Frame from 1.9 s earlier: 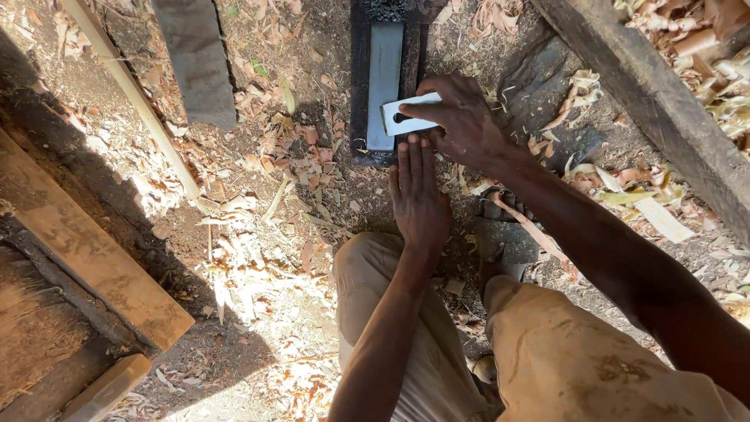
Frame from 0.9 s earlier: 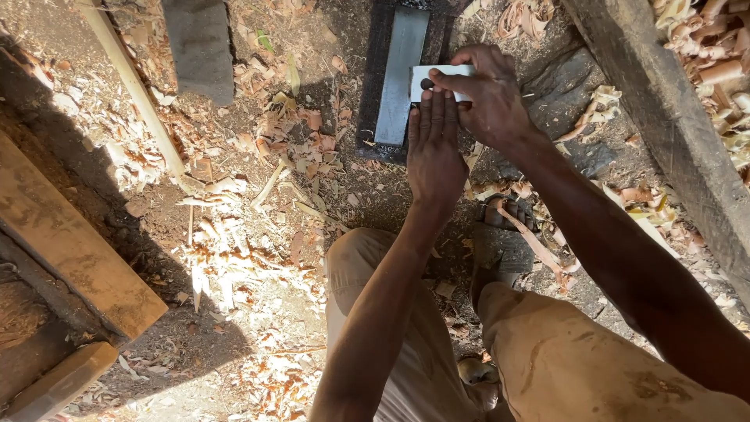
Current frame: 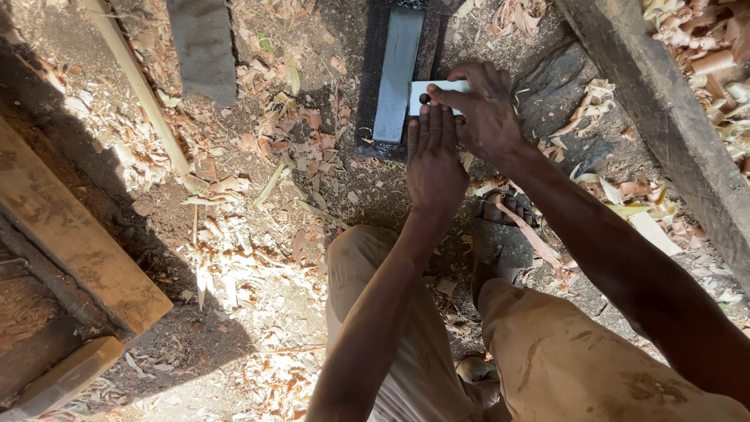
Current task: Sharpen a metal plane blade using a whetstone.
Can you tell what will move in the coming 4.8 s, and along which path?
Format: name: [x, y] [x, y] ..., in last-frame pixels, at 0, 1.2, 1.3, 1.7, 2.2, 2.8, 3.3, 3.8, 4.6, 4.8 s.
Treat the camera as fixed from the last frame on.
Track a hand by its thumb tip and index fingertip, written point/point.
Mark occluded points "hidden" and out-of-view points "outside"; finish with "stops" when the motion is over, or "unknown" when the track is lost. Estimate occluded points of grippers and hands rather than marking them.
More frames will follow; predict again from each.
slotted metal plane blade: [438, 97] [414, 84] [414, 86] [454, 113] [434, 161] [441, 179] [447, 126] [491, 156] [519, 195] [525, 204]
handful of wood shavings: hidden hidden hidden hidden [581, 195] [581, 195] [562, 189] [585, 194] [540, 151] [546, 138]
left hand: [451, 158]/[444, 108] [440, 133]/[421, 93] [438, 139]/[420, 97] [441, 158]/[434, 123] [447, 126]/[457, 116] [465, 144]/[482, 132] [459, 147]/[440, 130] [491, 176]/[478, 137] [517, 203]/[508, 181] [524, 218]/[522, 186]
right hand: [442, 105]/[431, 94] [410, 86]/[420, 78] [410, 89]/[418, 81] [456, 132]/[446, 102] [454, 160]/[432, 156] [460, 170]/[431, 172] [528, 211]/[546, 181] [650, 188]/[603, 169] [530, 155]/[523, 120] [543, 121]/[538, 131]

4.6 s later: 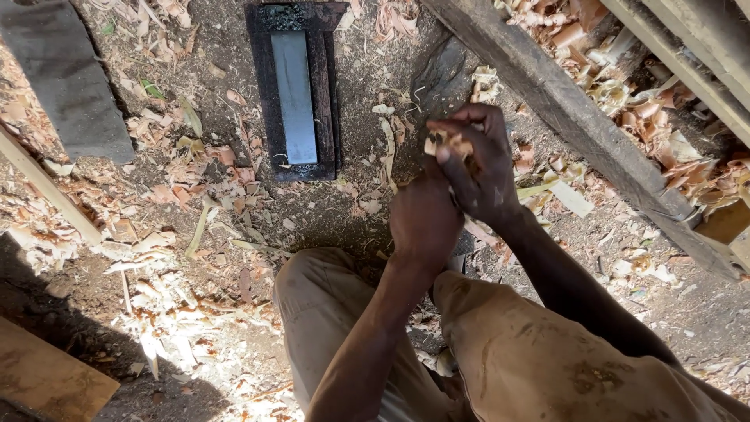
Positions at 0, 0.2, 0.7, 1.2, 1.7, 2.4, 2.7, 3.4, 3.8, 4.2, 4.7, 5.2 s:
slotted metal plane blade: [450, 186] [458, 193] [450, 181] [430, 177] [399, 171] [457, 157] [458, 152] [419, 148] [370, 157] [379, 131] [329, 81] [312, 59]
whetstone in dark wooden holder: [294, 96] [294, 96] [294, 96] [294, 96] [294, 96] [294, 96] [294, 96] [294, 96] [294, 96] [298, 88] [314, 80] [314, 80]
handful of wood shavings: [448, 145] [454, 130] [481, 138] [464, 136] [476, 177] hidden hidden hidden hidden hidden hidden hidden
left hand: [450, 193]/[439, 174] [460, 206]/[451, 176] [438, 194]/[440, 155] [421, 181]/[427, 159] [402, 187]/[395, 153] [484, 164]/[453, 128] [489, 165]/[456, 122] [427, 177]/[435, 123] [309, 160]/[274, 124] [312, 172]/[304, 158] [360, 140]/[313, 76] [357, 102]/[302, 40]
right hand: [444, 149]/[433, 117] [450, 115]/[450, 123] [482, 96]/[485, 138] [489, 89]/[466, 120] [466, 197]/[465, 151] [495, 141]/[467, 126] [510, 121]/[474, 117] [461, 105]/[453, 97] [384, 151]/[374, 120] [385, 126]/[382, 91] [337, 72]/[333, 44] [318, 53]/[314, 33]

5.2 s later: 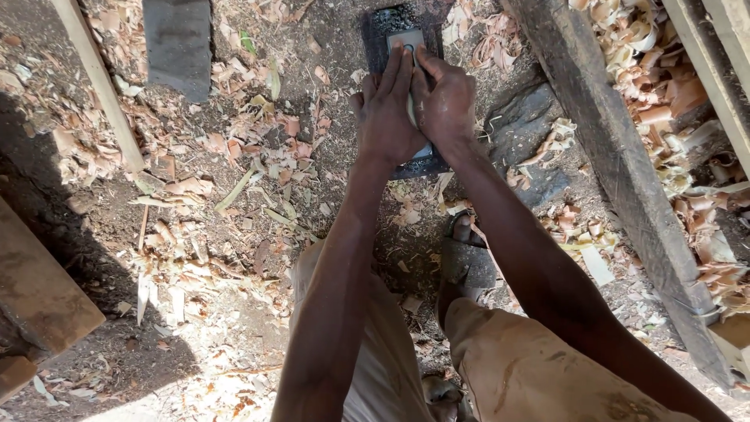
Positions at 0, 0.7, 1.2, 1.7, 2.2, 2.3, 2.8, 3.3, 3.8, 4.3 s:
slotted metal plane blade: [408, 70] [424, 112] [435, 172] [427, 121] [423, 72] [421, 81] [425, 104] [435, 178] [418, 149] [486, 216]
left hand: [432, 122]/[405, 51] [433, 150]/[430, 84] [440, 213]/[434, 151] [430, 164]/[427, 99] [427, 116]/[425, 53] [426, 134]/[424, 78] [438, 151]/[434, 83] [443, 224]/[436, 156] [427, 197]/[422, 130] [461, 252]/[484, 198]
right hand: [417, 67]/[419, 49] [426, 104]/[422, 87] [436, 166]/[432, 147] [423, 115]/[416, 110] [423, 66]/[418, 56] [419, 88]/[414, 81] [434, 107]/[431, 94] [440, 173]/[436, 158] [432, 130]/[422, 126] [492, 206]/[489, 195]

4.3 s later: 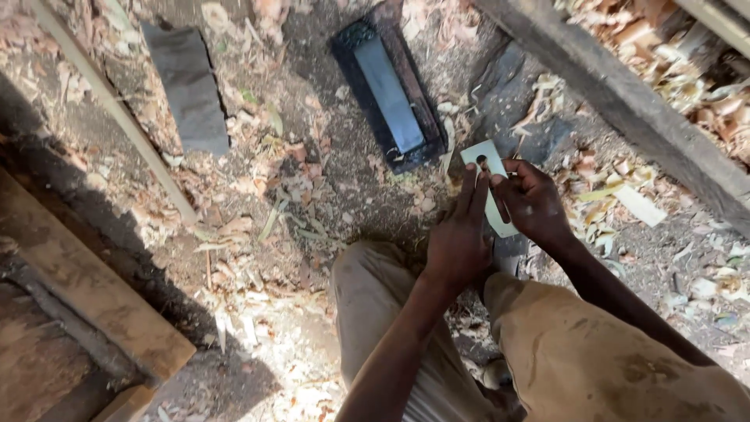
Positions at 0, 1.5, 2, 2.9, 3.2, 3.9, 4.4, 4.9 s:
slotted metal plane blade: [491, 186] [421, 132] [403, 142] [415, 100] [419, 129] [443, 182] [437, 174] [452, 160]
left hand: [478, 227]/[483, 169] [444, 202]/[438, 163] [429, 192]/[418, 150] [429, 152]/[429, 108] [431, 179]/[433, 138] [422, 137]/[449, 127] [453, 149]/[446, 162] [457, 141]/[448, 153]
right hand: [494, 175]/[489, 165] [442, 142]/[416, 115] [420, 154]/[401, 132] [415, 97]/[417, 88] [424, 141]/[416, 119] [443, 182]/[421, 181] [460, 174]/[446, 162] [470, 143]/[462, 123]

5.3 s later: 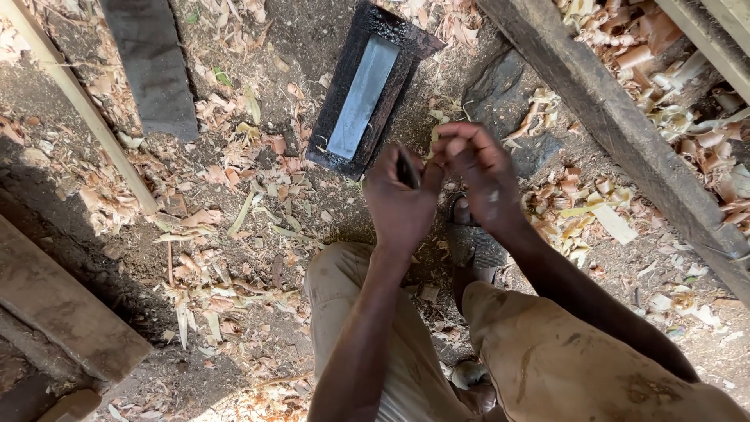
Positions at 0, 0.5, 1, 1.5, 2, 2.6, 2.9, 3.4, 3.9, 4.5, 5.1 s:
slotted metal plane blade: [407, 168] [435, 167] [448, 148] [401, 105] [383, 57] [407, 148] [381, 50] [423, 142] [423, 135] stops
whetstone in dark wooden holder: [362, 96] [362, 96] [386, 92] [383, 83] [383, 83] [383, 83] [383, 83] [383, 83] [382, 92] [378, 78] [387, 54]
left hand: [426, 165]/[421, 174] [310, 154]/[285, 142] [385, 175]/[374, 160] [413, 160]/[402, 102] [402, 113]/[375, 43] [427, 200]/[407, 141] [400, 115]/[385, 58] [400, 195]/[369, 151] [379, 171]/[379, 172] [362, 159]/[365, 158] [393, 186]/[371, 157]
right hand: [458, 139]/[435, 130] [444, 162]/[435, 138] [456, 142]/[456, 114] [406, 105]/[412, 80] [386, 73]/[386, 34] [422, 168]/[412, 134] [398, 94]/[386, 65] [422, 142]/[418, 111] [425, 135]/[423, 101] [417, 125]/[417, 86] [420, 127]/[424, 93]

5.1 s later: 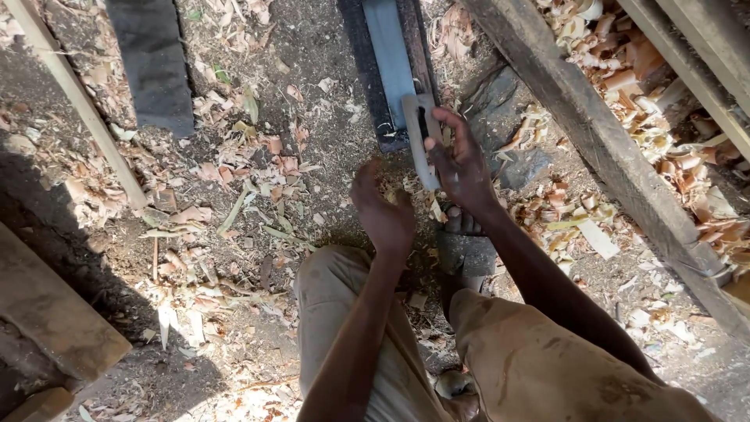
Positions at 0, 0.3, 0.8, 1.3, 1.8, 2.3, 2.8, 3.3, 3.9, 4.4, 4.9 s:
slotted metal plane blade: [424, 141] [416, 156] [408, 124] [419, 128] [416, 116] [406, 91] [398, 48] [411, 34] [399, 24] [432, 130] [422, 23]
left hand: [395, 190]/[374, 160] [425, 202]/[410, 146] [423, 156]/[405, 108] [438, 170]/[421, 123] [430, 160]/[421, 114] [415, 134]/[401, 71] [410, 99]/[405, 53] [420, 88]/[412, 32] [398, 87]/[396, 27] [450, 173]/[431, 125] [439, 62]/[423, 8]
right hand: [426, 133]/[432, 100] [424, 158]/[425, 123] [419, 144]/[412, 103] [440, 160]/[425, 119] [420, 120]/[413, 119] [424, 107]/[414, 59] [390, 100]/[406, 78] [425, 54]/[422, 56] [409, 71]/[404, 28] [444, 158]/[437, 120] [439, 57]/[434, 14]

